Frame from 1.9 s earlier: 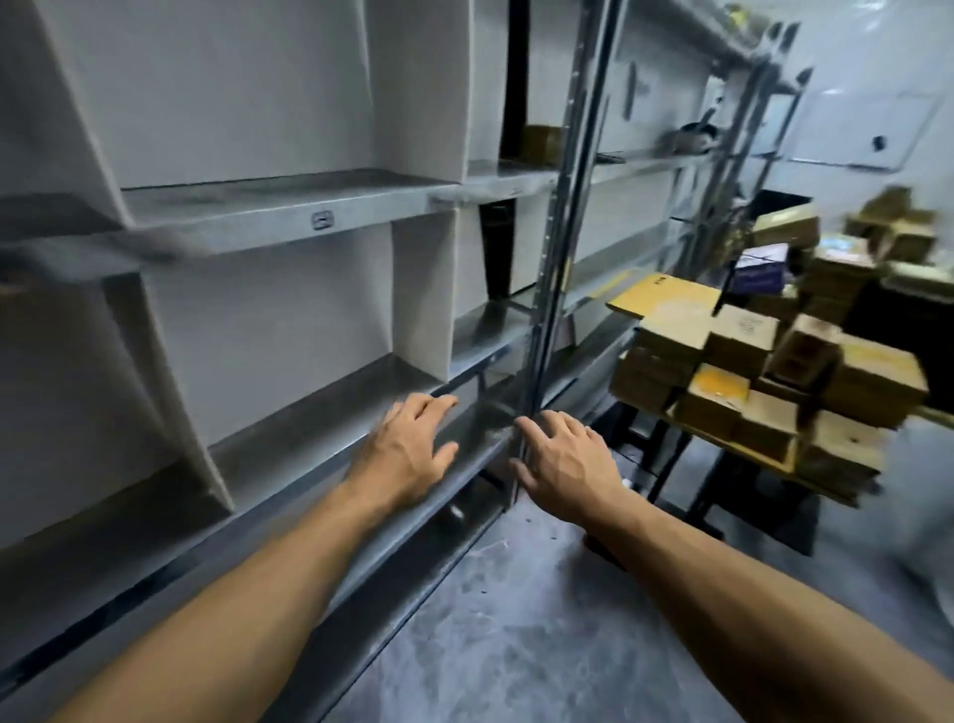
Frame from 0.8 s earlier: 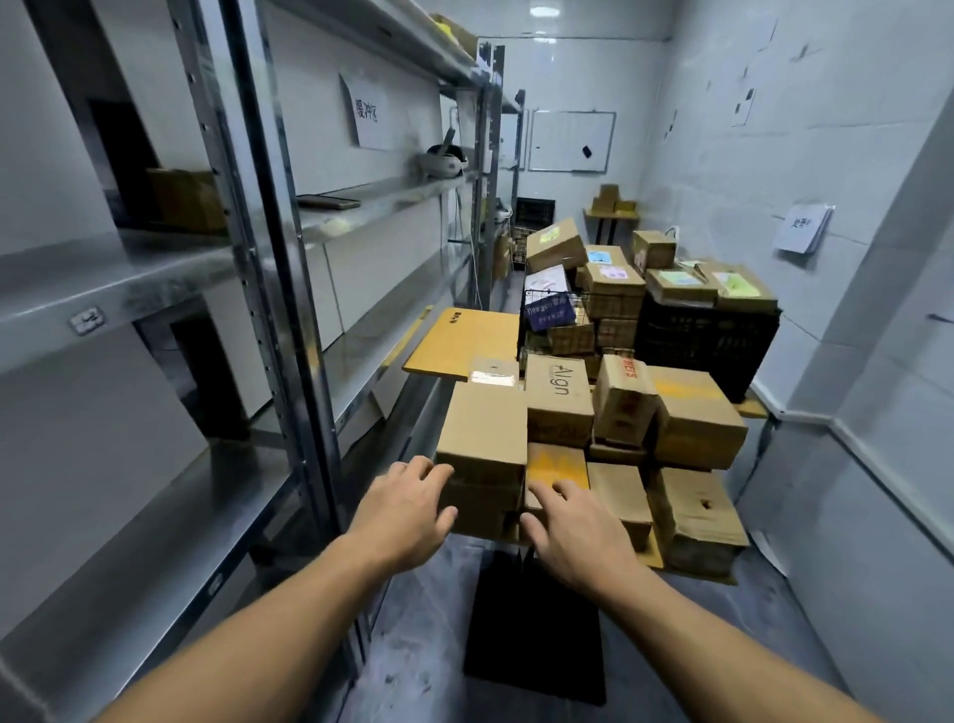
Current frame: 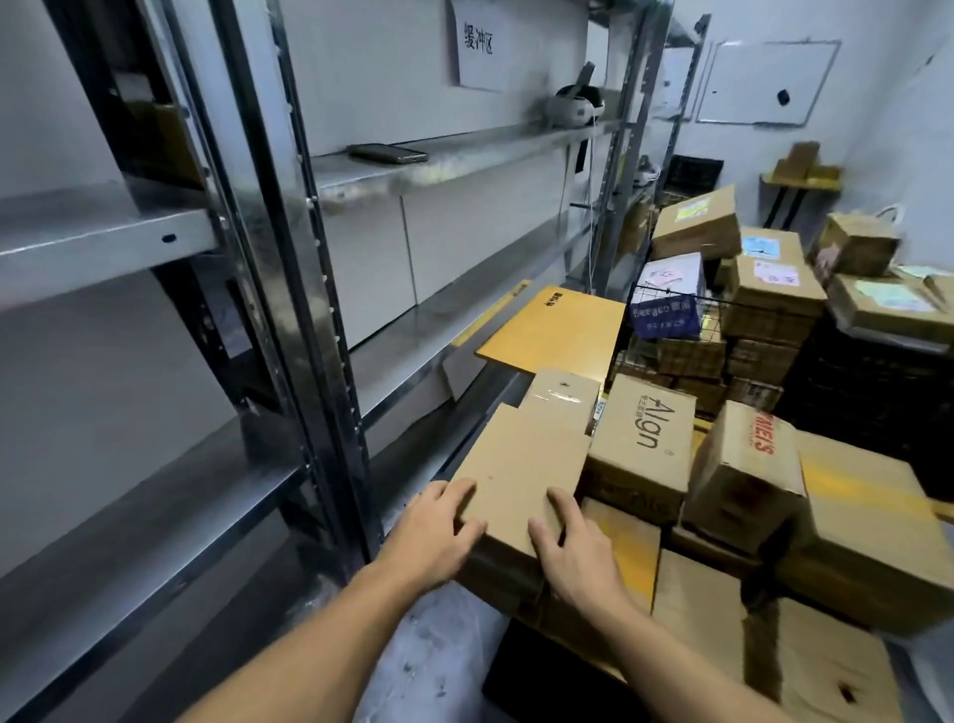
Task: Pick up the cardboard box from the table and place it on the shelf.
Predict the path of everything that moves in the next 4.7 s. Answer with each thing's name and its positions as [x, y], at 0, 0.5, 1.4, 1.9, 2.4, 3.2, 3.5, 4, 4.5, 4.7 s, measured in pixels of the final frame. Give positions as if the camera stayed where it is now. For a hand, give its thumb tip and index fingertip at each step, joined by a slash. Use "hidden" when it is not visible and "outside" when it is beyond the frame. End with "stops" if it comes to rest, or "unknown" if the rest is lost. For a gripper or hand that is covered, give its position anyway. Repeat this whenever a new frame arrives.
cardboard box with label marked 7786: [517, 480] [498, 463] [189, 653] outside outside hidden hidden hidden hidden hidden
left hand: [483, 513]/[473, 475] [449, 520]/[445, 477] outside unknown
right hand: [536, 512]/[552, 484] [518, 501]/[534, 468] outside outside unknown

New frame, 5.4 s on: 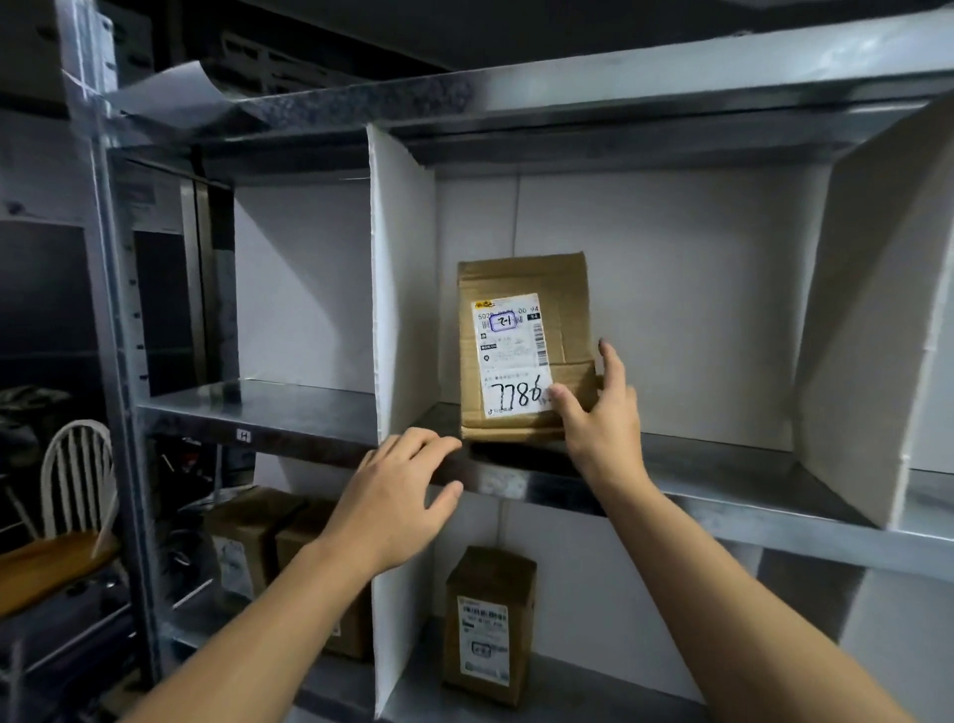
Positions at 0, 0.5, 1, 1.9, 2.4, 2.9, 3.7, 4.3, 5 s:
cardboard box with label marked 7786: [526, 347] [519, 371] [537, 385] stops
left hand: [460, 479]/[459, 437] [443, 485]/[450, 445] [417, 497]/[430, 456] outside unknown
right hand: [555, 386]/[600, 342] [515, 402]/[560, 357] [522, 409]/[554, 379] outside unknown

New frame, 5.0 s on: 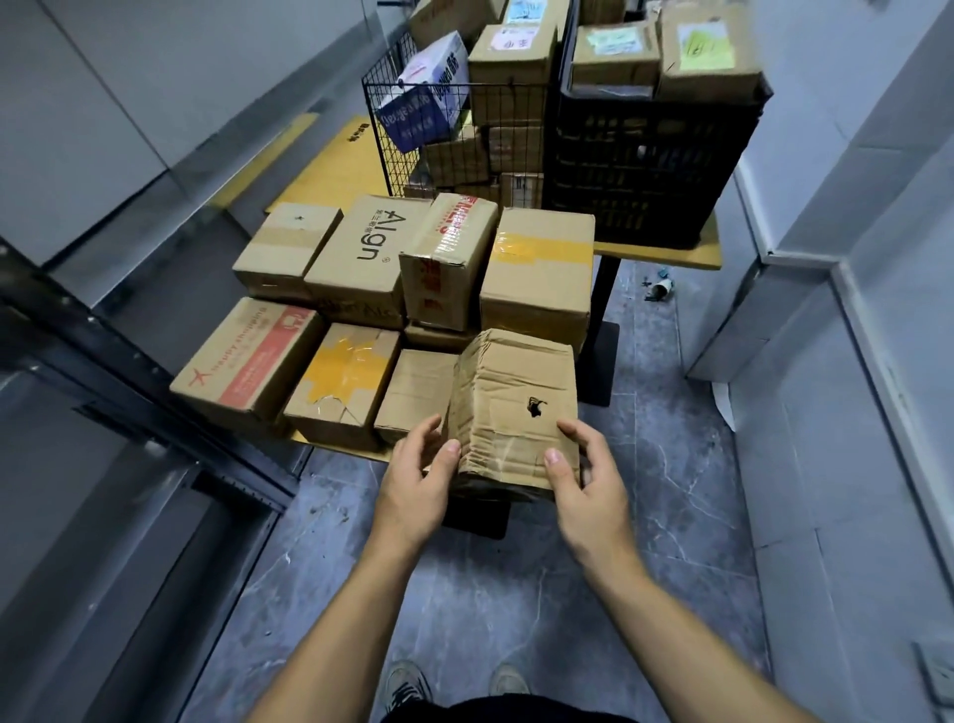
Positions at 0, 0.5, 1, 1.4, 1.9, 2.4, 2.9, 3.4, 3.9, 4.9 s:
creased cardboard box with a small hole: [514, 413] [499, 413] [517, 411] [502, 414] [469, 424] [371, 476] outside hidden hidden hidden
left hand: [454, 443]/[444, 413] [469, 455]/[444, 407] [471, 459]/[464, 416] [461, 465]/[440, 421] [438, 474]/[405, 426] [331, 559]/[284, 502] outside unknown
right hand: [548, 450]/[555, 417] [544, 467]/[536, 429] [516, 460]/[548, 411] [541, 464]/[559, 409] [521, 457]/[527, 410] [409, 515]/[419, 445] outside unknown

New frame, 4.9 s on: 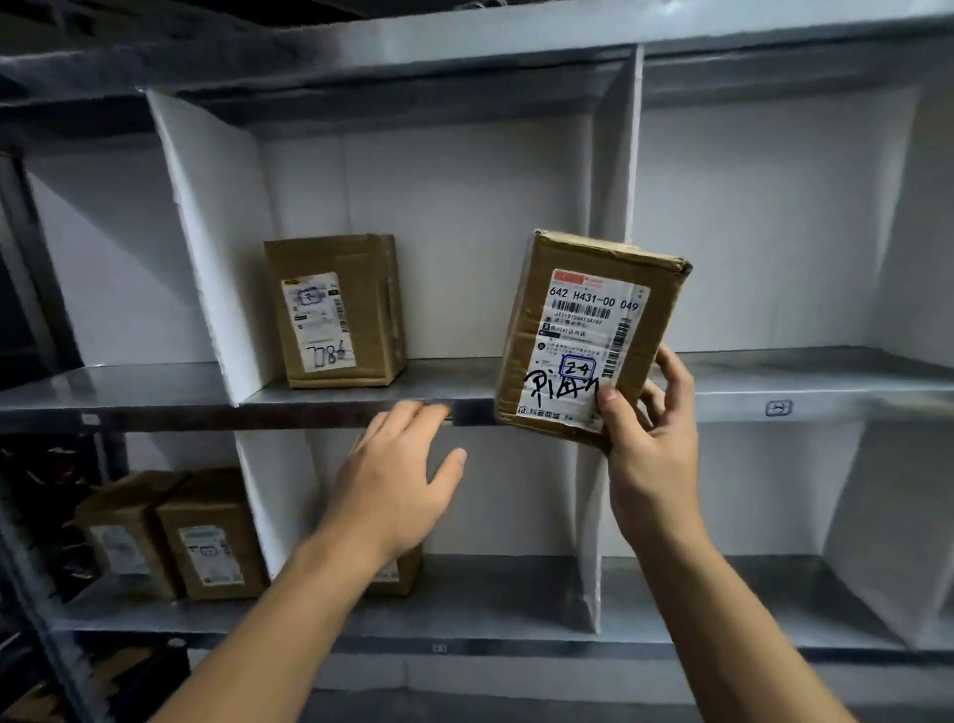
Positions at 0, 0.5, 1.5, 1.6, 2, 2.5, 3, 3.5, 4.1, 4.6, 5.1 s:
creased cardboard box with a small hole: [589, 338] outside outside outside outside [892, 558] [884, 550] stops
left hand: [461, 445]/[450, 398] [883, 578]/[869, 515] outside outside outside outside outside outside outside unknown
right hand: [606, 388]/[643, 340] outside outside outside outside outside/[953, 546] outside outside outside unknown

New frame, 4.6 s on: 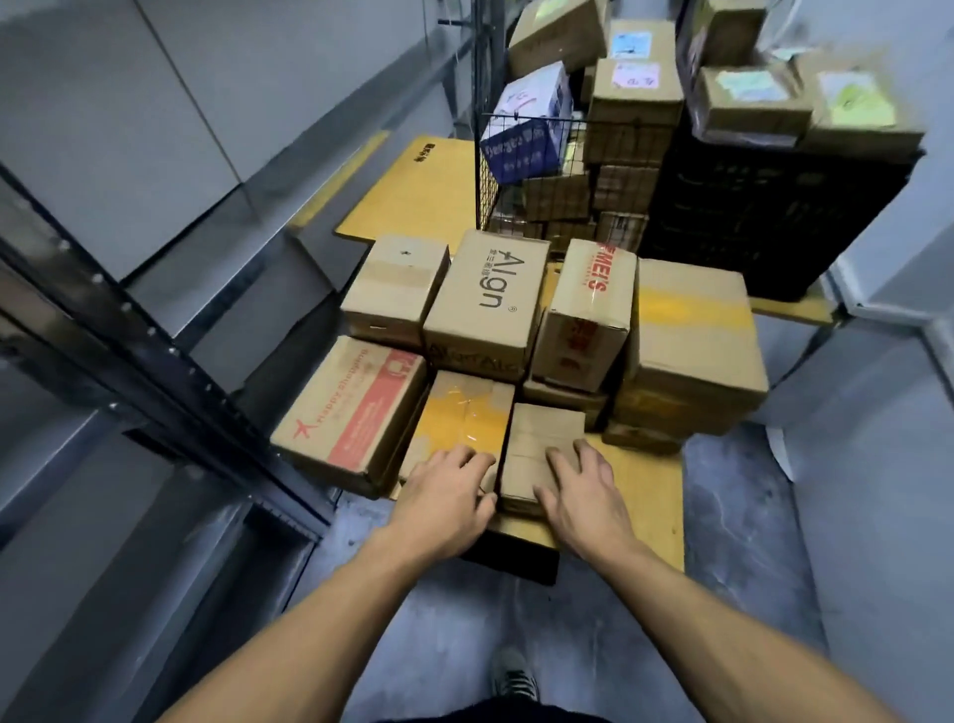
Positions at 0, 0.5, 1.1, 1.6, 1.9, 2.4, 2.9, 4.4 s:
small plain cardboard box: [540, 455] [580, 472] [586, 447] [553, 422] [539, 420] [513, 422] [348, 476] outside
left hand: [495, 490]/[493, 454] [553, 502]/[550, 463] [566, 490]/[562, 447] [510, 456]/[490, 408] [523, 474]/[493, 415] [486, 471]/[457, 416] [337, 536]/[300, 484] outside
right hand: [538, 482]/[551, 447] [576, 512]/[595, 468] [592, 490]/[605, 445] [570, 461]/[580, 411] [554, 450]/[564, 393] [560, 449]/[557, 396] [395, 490]/[391, 433] outside

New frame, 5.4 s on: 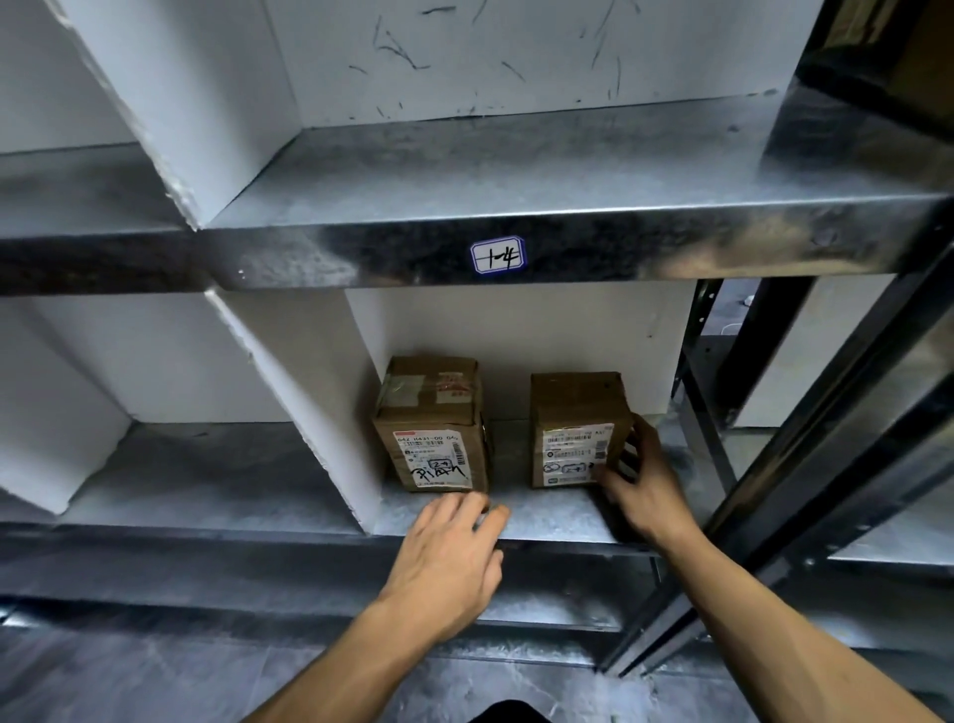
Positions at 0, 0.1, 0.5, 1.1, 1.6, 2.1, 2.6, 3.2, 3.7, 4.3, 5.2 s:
left hand: [502, 555]/[505, 512] [500, 554]/[504, 509] [498, 591]/[506, 537] outside outside outside outside unknown
right hand: [592, 470]/[615, 416] [588, 470]/[614, 417] [616, 515]/[644, 478] outside outside outside unknown

